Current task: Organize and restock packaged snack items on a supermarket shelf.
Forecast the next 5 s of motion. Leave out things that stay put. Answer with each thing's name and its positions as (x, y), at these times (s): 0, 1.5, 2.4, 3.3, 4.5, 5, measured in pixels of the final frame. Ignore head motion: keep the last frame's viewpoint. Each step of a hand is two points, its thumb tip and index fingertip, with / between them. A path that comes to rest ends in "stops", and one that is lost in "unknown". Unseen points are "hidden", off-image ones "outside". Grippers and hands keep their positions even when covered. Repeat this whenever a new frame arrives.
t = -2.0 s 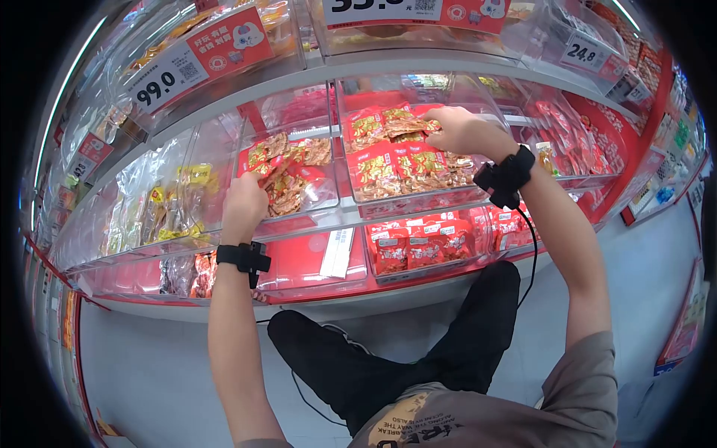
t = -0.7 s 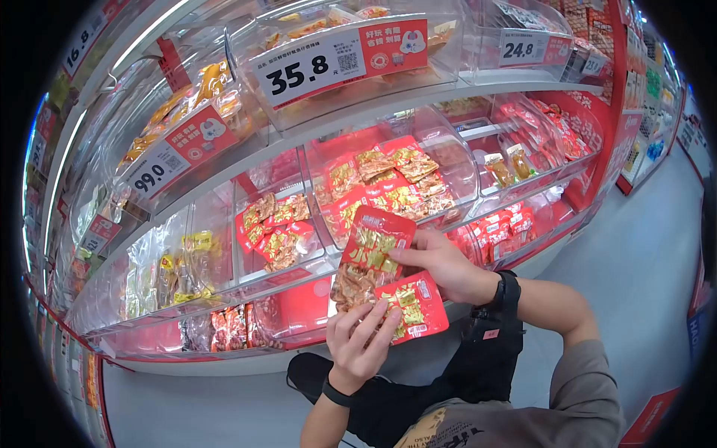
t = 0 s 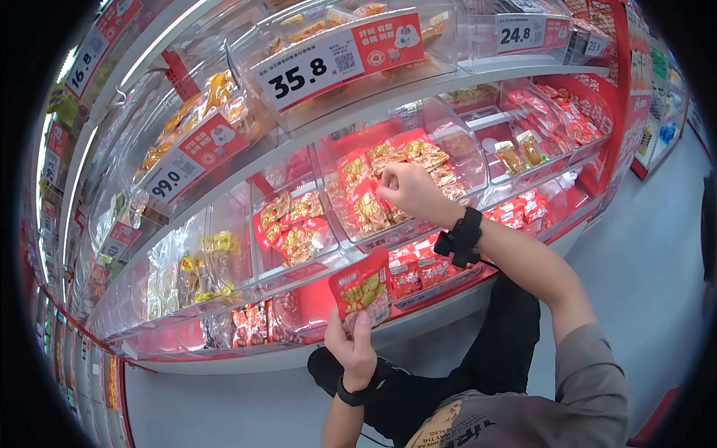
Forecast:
red snack packet: (362, 291) (413, 194) (442, 179) stops
red snack packet: hidden (305, 240) (310, 245) (402, 180) (418, 157) (417, 170)
left hand: (360, 314)/(351, 295) (309, 258)/(294, 226) (314, 266)/(298, 246) (311, 263)/(291, 233) (303, 258)/(288, 240) (300, 255)/(284, 238)
right hand: (379, 198)/(389, 194) (410, 178)/(421, 179) (417, 210)/(400, 216) (413, 160)/(407, 162) (425, 143)/(420, 133) (438, 137)/(438, 146)

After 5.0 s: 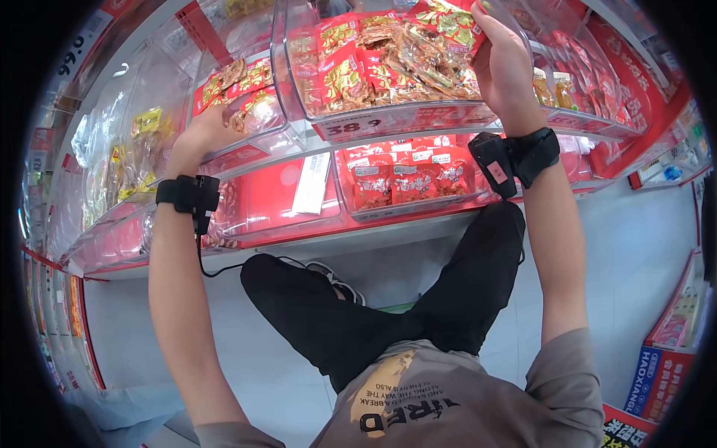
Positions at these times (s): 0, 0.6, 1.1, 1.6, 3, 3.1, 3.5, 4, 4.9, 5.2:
red snack packet: (435, 45) (432, 26) (398, 305) (394, 321) (395, 323) (391, 319) (410, 50) (406, 71) stops
red snack packet: hidden hidden hidden hidden hidden hidden (253, 114) (252, 113) (200, 74) (228, 72)
left hand: (240, 137)/(226, 114) (195, 98)/(194, 89) (395, 321)/(391, 302) (392, 333)/(393, 326) (366, 326)/(357, 315) (354, 314)/(347, 301) (232, 99)/(233, 87) (246, 145)/(236, 112) (179, 82)/(181, 82) (197, 76)/(203, 69)
right hand: (480, 14)/(477, 25) (471, 21)/(454, 16) (413, 313)/(408, 304) (406, 339)/(409, 326) (390, 304)/(388, 296) (390, 294)/(389, 286) (436, 10)/(435, 27) (425, 39)/(432, 44) (427, 35)/(432, 37) (419, 6)/(413, 19)

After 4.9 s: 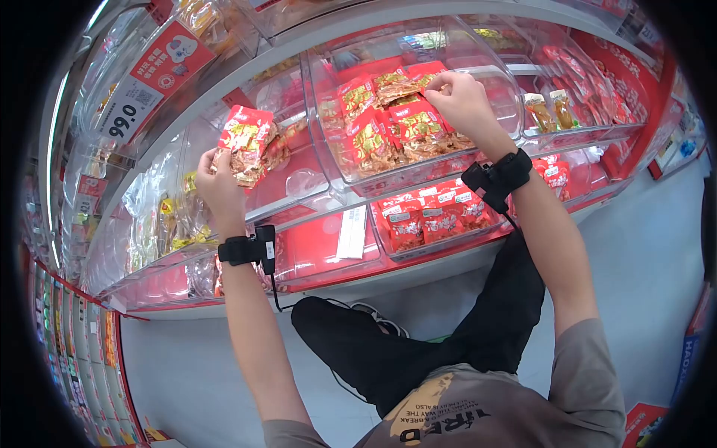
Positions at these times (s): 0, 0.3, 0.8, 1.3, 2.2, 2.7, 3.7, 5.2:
red snack packet: (247, 143) (273, 145) (309, 147) (315, 141) (371, 131) (373, 139) stops
red snack packet: hidden hidden hidden (260, 142) (257, 141) (263, 138) (376, 94) (424, 81)
left hand: (228, 150)/(229, 149) (246, 147)/(249, 140) (268, 170)/(279, 166) (277, 189)/(285, 187) (264, 149)/(273, 160) (259, 149)/(259, 141) (260, 141)/(260, 125) (269, 162)/(273, 148)
right hand: (431, 92)/(435, 91) (416, 79)/(414, 88) (349, 130)/(348, 128) (341, 132)/(344, 148) (385, 119)/(387, 107) (381, 134)/(379, 125) (401, 101)/(391, 101) (434, 82)/(434, 88)

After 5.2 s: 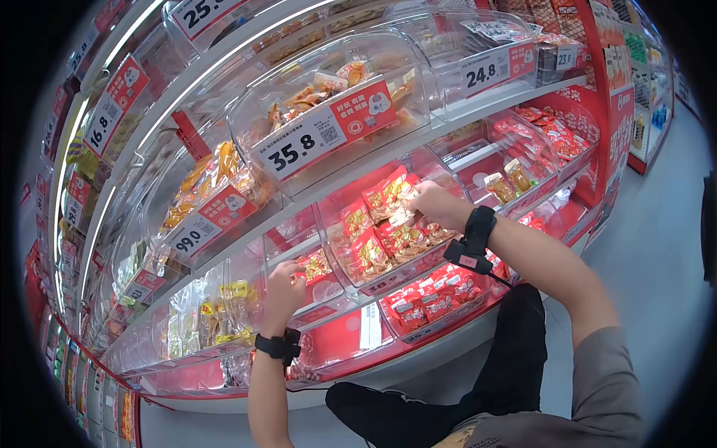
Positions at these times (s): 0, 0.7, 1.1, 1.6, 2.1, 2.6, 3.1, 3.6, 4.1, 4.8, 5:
red snack packet: (399, 199) (382, 201) stops
red snack packet: (315, 267) (315, 267) (313, 277) (316, 280) (263, 269) (381, 339) (412, 204) (406, 230) (404, 229) (399, 237) (399, 237)
red snack packet: hidden hidden (294, 304) (280, 303) (257, 301) (391, 374) (365, 373) (378, 372) (381, 371) (386, 347) (398, 338)
left hand: (298, 276)/(300, 266) (309, 284)/(291, 255) (303, 286)/(297, 277) (304, 303)/(289, 298) (252, 300)/(248, 294) (384, 371)/(385, 364) (356, 380)/(356, 371) (366, 378)/(366, 368) (368, 377)/(368, 366) (370, 380)/(369, 348) (383, 380)/(378, 342)
right hand: (404, 201)/(405, 205) (418, 228)/(412, 204) (421, 235)/(424, 231) (421, 238)/(428, 238) (424, 237)/(423, 232) (403, 347)/(408, 340) (428, 210)/(430, 207) (415, 228)/(416, 219) (418, 223)/(421, 209) (404, 345)/(407, 335) (416, 329)/(416, 328)

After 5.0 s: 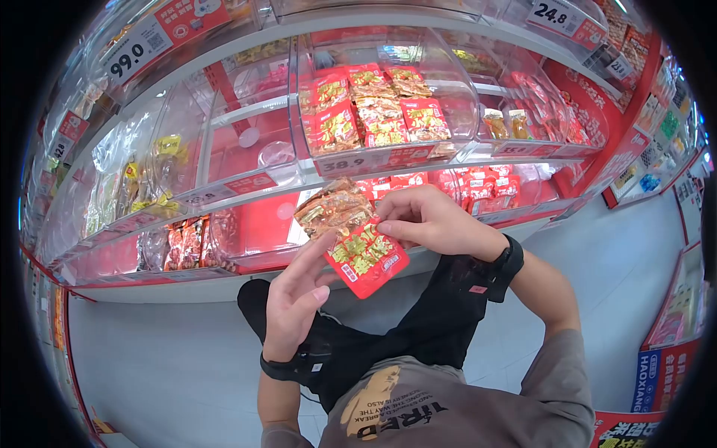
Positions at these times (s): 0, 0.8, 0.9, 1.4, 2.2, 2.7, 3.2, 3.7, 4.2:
red snack packet: (352, 237) (353, 217) (352, 214) (367, 86) (373, 86) (392, 55) (376, 80) (370, 81) (370, 81)
left hand: (326, 290)/(327, 236) (339, 292)/(346, 244) (336, 292)/(341, 242) (311, 308)/(320, 266) (313, 321)/(327, 306) (329, 318)/(343, 307) (329, 316)/(343, 306) (351, 296)/(362, 292) (316, 302)/(325, 299)
right hand: (381, 231)/(379, 230) (383, 220)/(382, 217) (381, 214)/(379, 211) (354, 72)/(361, 78) (393, 81)/(397, 83) (414, 46)/(412, 43) (405, 71)/(401, 69) (433, 209)/(423, 201) (401, 211)/(401, 204)

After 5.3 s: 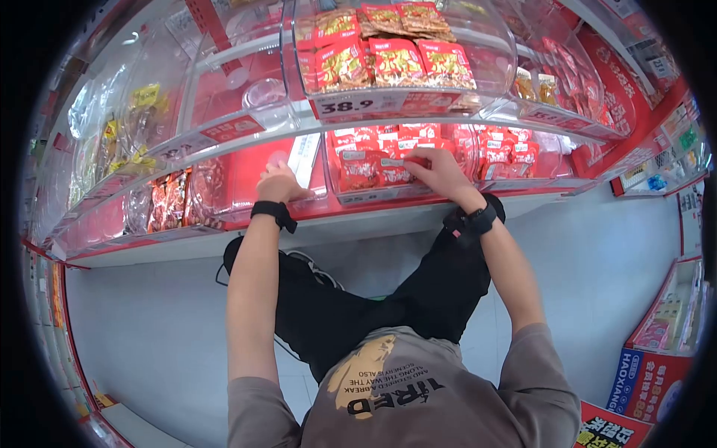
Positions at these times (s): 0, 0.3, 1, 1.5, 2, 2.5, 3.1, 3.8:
red and white 49.8 price tag: (303, 160) (301, 158) (275, 168) (326, 250) (354, 231) (351, 260) (347, 253) (328, 247)
left hand: (309, 196)/(280, 167) (307, 193)/(280, 166) (258, 190)/(248, 178) (281, 273)/(293, 258) (299, 267)/(273, 214) (335, 254)/(337, 243) (308, 257)/(327, 257) (288, 246)/(304, 248)
right hand: (407, 166)/(407, 161) (400, 167)/(408, 153) (399, 167)/(409, 148) (402, 177)/(393, 174) (407, 212)/(398, 208) (374, 284)/(363, 275) (395, 229)/(387, 232) (379, 229)/(377, 228)

